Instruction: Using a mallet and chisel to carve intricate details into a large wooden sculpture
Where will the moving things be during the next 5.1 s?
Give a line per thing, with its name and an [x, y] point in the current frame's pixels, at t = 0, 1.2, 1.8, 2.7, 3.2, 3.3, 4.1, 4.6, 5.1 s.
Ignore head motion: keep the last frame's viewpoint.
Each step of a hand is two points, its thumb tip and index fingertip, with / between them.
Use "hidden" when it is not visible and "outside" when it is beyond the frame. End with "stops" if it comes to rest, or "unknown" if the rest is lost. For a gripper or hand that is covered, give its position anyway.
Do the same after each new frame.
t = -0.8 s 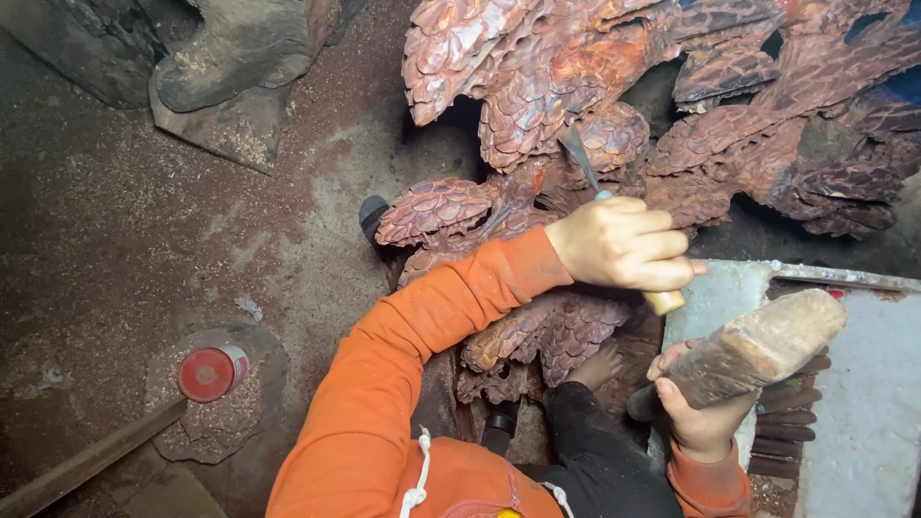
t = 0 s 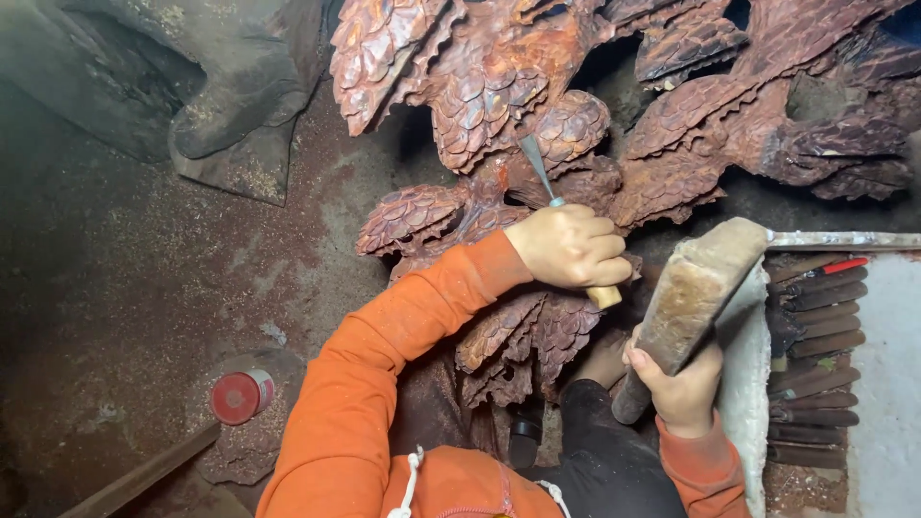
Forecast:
wood-handled metal chisel: [568, 223] [572, 180] [521, 327] outside outside outside outside [455, 491] [451, 482]
wooden block mallet: [688, 309] [636, 279] [750, 403] outside outside outside outside outside outside
left hand: [631, 278]/[617, 255] [639, 224]/[619, 206] [555, 377]/[549, 359] outside outside outside outside outside outside/[476, 512]
right hand: [631, 352]/[658, 320] [596, 331]/[651, 300] [663, 415]/[699, 418] outside outside outside outside outside outside

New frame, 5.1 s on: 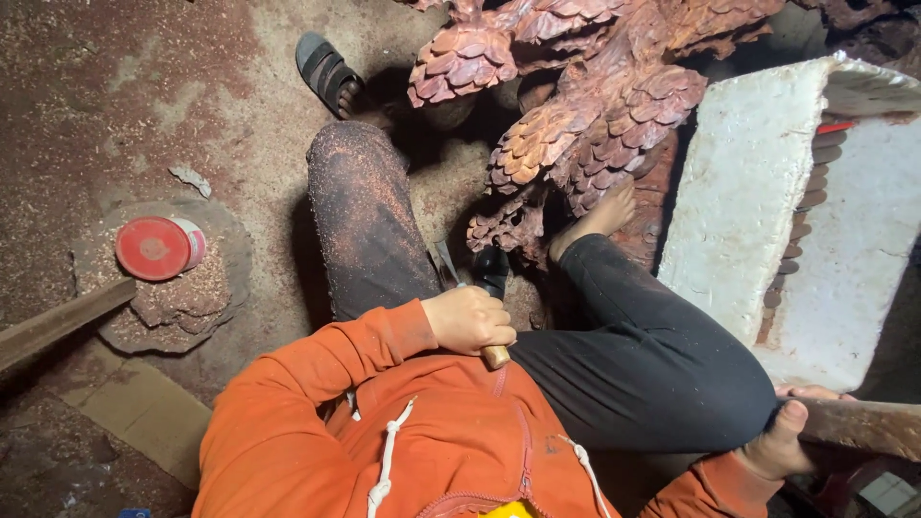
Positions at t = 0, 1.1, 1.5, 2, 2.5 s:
wood-handled metal chisel: [469, 308] [481, 292] [471, 269] stops
wooden block mallet: [856, 427] [865, 401] [838, 349] [712, 280] [868, 142]
left hand: [503, 342]/[501, 335] [519, 329]/[507, 321] [524, 306]/[498, 299] [531, 295]/[498, 290] [539, 291]/[504, 289]
right hand: [801, 403]/[852, 394] [809, 381]/[868, 382] [762, 335]/[916, 352] [720, 309]/[786, 250] [801, 210]/[919, 162]

